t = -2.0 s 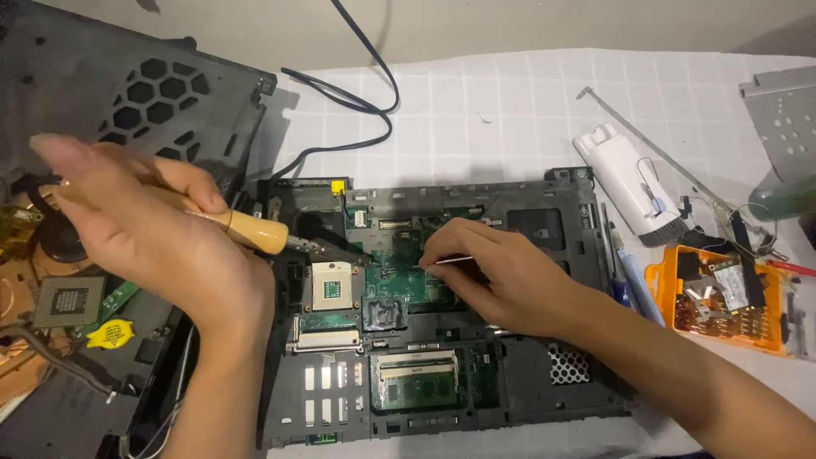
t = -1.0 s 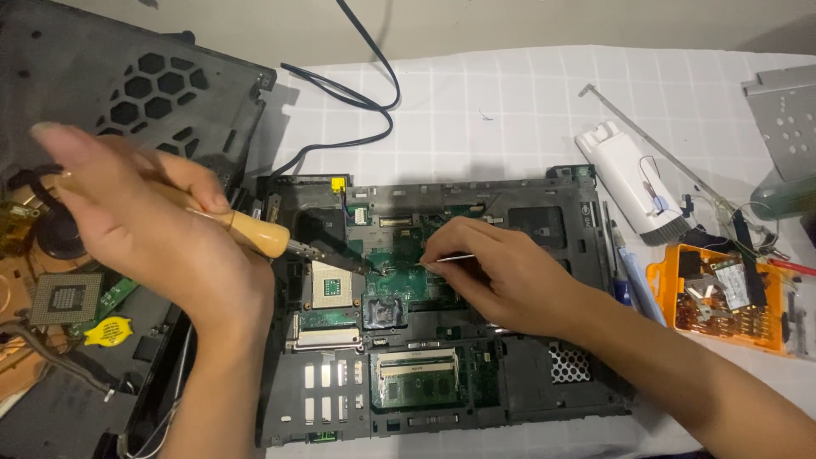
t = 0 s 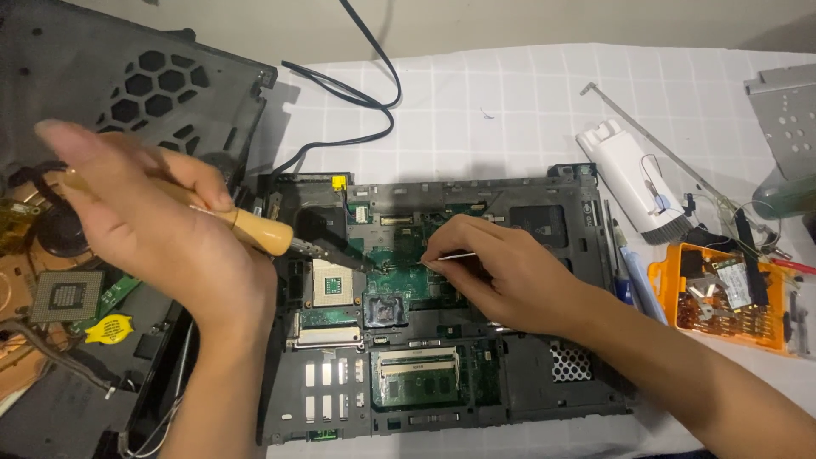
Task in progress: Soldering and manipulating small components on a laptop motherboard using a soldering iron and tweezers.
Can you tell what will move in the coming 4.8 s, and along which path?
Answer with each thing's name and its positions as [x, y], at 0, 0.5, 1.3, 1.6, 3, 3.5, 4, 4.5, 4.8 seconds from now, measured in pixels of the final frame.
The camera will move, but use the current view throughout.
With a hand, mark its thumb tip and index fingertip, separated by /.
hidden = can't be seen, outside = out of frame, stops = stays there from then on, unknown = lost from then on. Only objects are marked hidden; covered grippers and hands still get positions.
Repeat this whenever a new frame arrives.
left hand: [70, 145]/[170, 203] [67, 153]/[166, 201] [66, 159]/[170, 204] [62, 161]/[170, 204] [73, 155]/[166, 201] [62, 165]/[151, 201] [65, 165]/[162, 204] [51, 159]/[155, 201] [68, 159]/[156, 195]

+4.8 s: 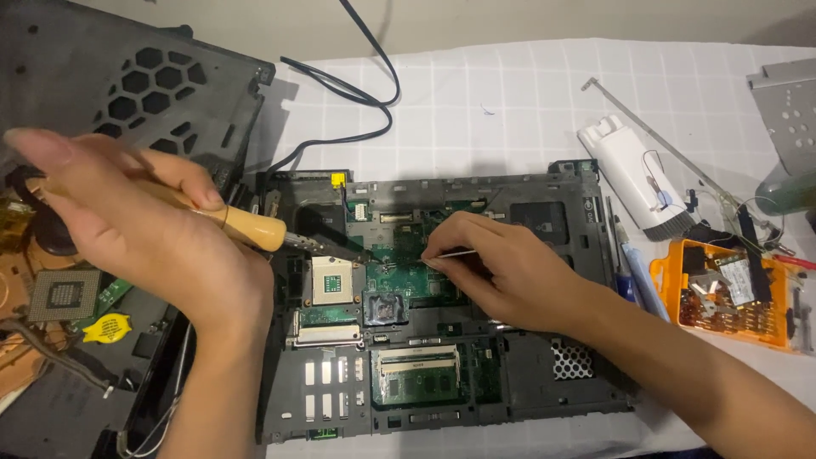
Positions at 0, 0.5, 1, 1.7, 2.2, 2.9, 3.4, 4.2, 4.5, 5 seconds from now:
wooden-handled soldering iron: [252, 229] [253, 231] [256, 229] [254, 228] [247, 225] [243, 228] [242, 238] [235, 235] stops
left hand: [61, 155]/[152, 192] [55, 152]/[162, 202] [58, 157]/[156, 196] [55, 153]/[161, 198] [44, 156]/[138, 193] [35, 172]/[120, 192] [65, 170]/[117, 191] [53, 171]/[100, 191] [33, 190]/[100, 189] [32, 187]/[99, 188]
right hand: [441, 263]/[430, 258] [441, 263]/[428, 258] [440, 262]/[428, 259] [440, 260]/[428, 258] [440, 258]/[428, 256] [435, 264]/[429, 253] [446, 240]/[441, 240] [442, 254]/[423, 243] stops

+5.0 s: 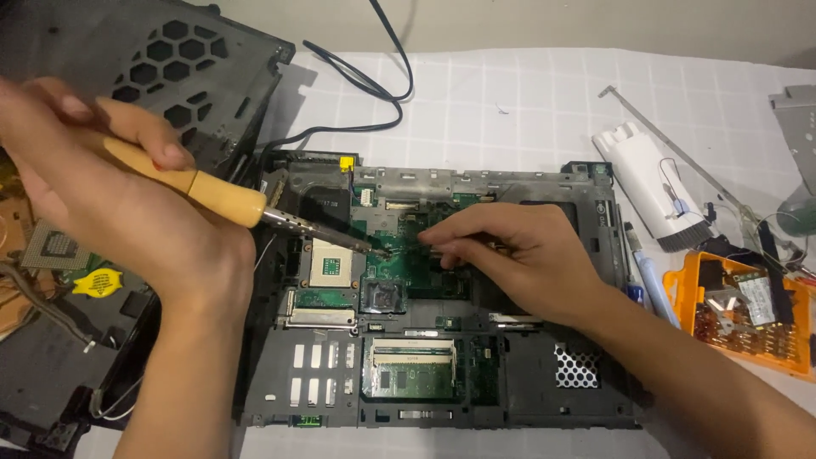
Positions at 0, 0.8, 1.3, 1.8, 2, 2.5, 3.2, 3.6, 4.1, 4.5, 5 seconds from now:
wooden-handled soldering iron: [228, 201] [256, 196] stops
left hand: [19, 106]/[96, 131] [49, 97]/[131, 122] [54, 93]/[144, 125] [64, 99]/[149, 125] [58, 99]/[145, 125] [67, 101]/[154, 129] [52, 100]/[133, 124] [55, 99]/[127, 125] [64, 98]/[153, 143] [62, 98]/[147, 141] [65, 95]/[154, 150]
right hand: [447, 242]/[429, 237] [454, 232]/[439, 221] [452, 235]/[437, 223] [456, 230]/[439, 226] [459, 229]/[445, 222] [454, 236]/[442, 224] [453, 236]/[447, 226] [454, 237]/[445, 227] [450, 237]/[441, 228] stops

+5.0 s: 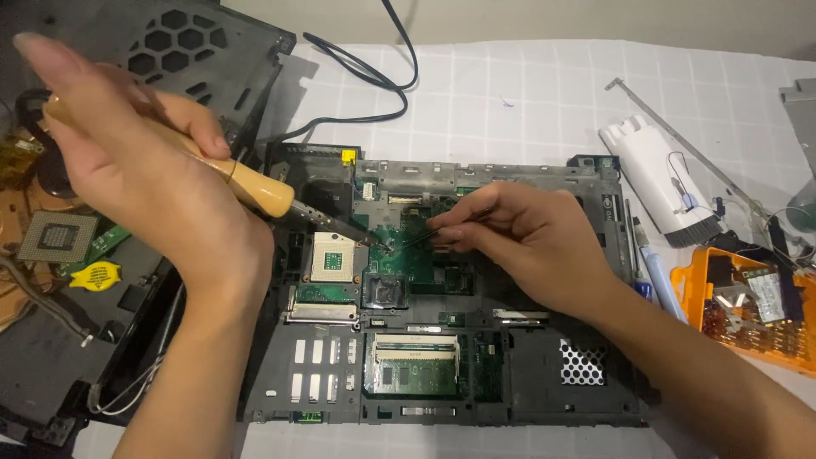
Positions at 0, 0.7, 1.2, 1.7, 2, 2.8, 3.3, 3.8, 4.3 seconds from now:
left hand: [59, 77]/[152, 138] [56, 77]/[151, 130] [44, 79]/[115, 138] [29, 73]/[112, 133] [35, 72]/[116, 121] [27, 70]/[115, 124] [23, 68]/[115, 115] stops
right hand: [454, 232]/[442, 221] [453, 236]/[438, 228] [459, 232]/[448, 229] [460, 224]/[450, 215] [452, 235]/[443, 220] [454, 242]/[441, 230] [448, 252]/[428, 226] [451, 253]/[431, 239] [445, 255]/[422, 233]

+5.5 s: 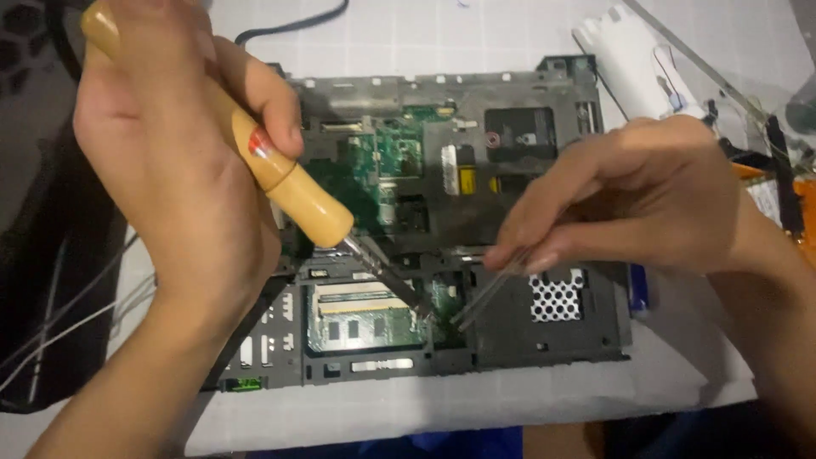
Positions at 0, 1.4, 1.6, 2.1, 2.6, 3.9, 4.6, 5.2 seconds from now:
wooden-handled soldering iron: [306, 203] [329, 207] [327, 204] [331, 205] [330, 208] [340, 213] [347, 219] [338, 209]
metal tweezers: [496, 283] [470, 268] stops
left hand: outside/[220, 79] [186, 40]/[229, 106] [192, 22]/[232, 95] [191, 2]/[231, 76] outside/[237, 77] [208, 19]/[248, 81] [226, 27]/[266, 81] [223, 23]/[251, 70]
right hand: [533, 266]/[515, 240] [479, 266]/[463, 259] [479, 266]/[462, 259] [481, 261]/[461, 258] [481, 264]/[460, 258] [485, 255]/[460, 253] stops

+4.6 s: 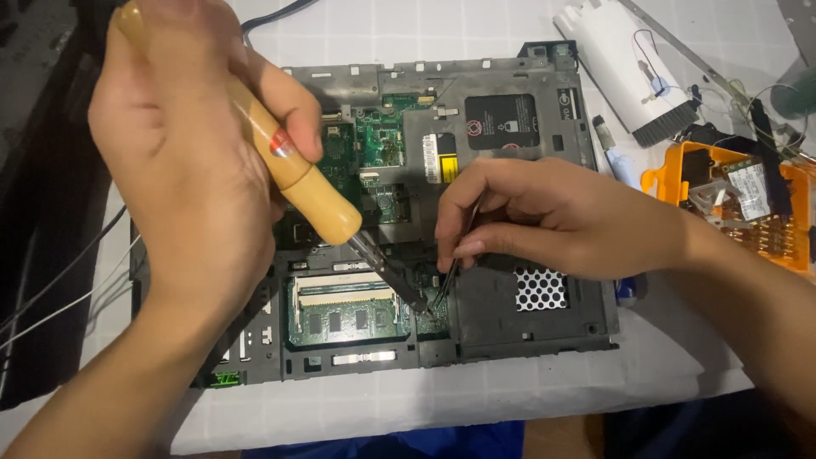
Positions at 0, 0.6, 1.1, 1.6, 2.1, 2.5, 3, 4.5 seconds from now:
wooden-handled soldering iron: [320, 204] [312, 195] [304, 194] [296, 186] [296, 191] [301, 190] [313, 190] [221, 164]
left hand: outside/[232, 61] outside/[216, 50] outside/[209, 47] outside/[198, 56] outside/[205, 57] outside/[200, 59] outside/[226, 45] outside/[67, 20]
right hand: [471, 242]/[445, 241] [467, 243]/[442, 241] [469, 239]/[441, 241] [470, 236]/[444, 238] [470, 236]/[443, 235] [472, 237]/[444, 240] [470, 232]/[449, 237] [466, 254]/[448, 261]

